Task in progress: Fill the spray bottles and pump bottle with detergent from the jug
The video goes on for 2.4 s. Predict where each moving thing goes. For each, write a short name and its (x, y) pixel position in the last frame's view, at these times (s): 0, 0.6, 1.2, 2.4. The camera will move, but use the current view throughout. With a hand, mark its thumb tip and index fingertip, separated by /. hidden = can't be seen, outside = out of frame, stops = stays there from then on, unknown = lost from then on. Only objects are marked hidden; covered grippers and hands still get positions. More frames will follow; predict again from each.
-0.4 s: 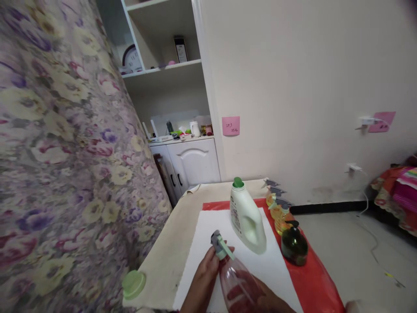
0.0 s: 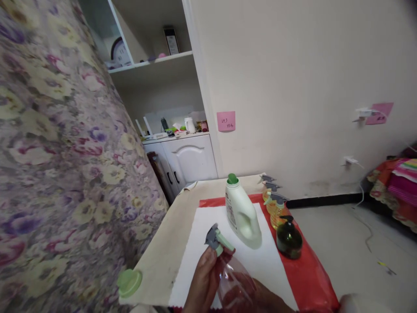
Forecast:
pink spray bottle: (233, 278) (229, 288) (229, 290) (232, 286)
grey and green spray head: (216, 239) (208, 250) (206, 252) (213, 246)
left hand: (217, 249)/(224, 245) (210, 261)/(216, 253) (212, 260)/(218, 253) (219, 259)/(221, 248)

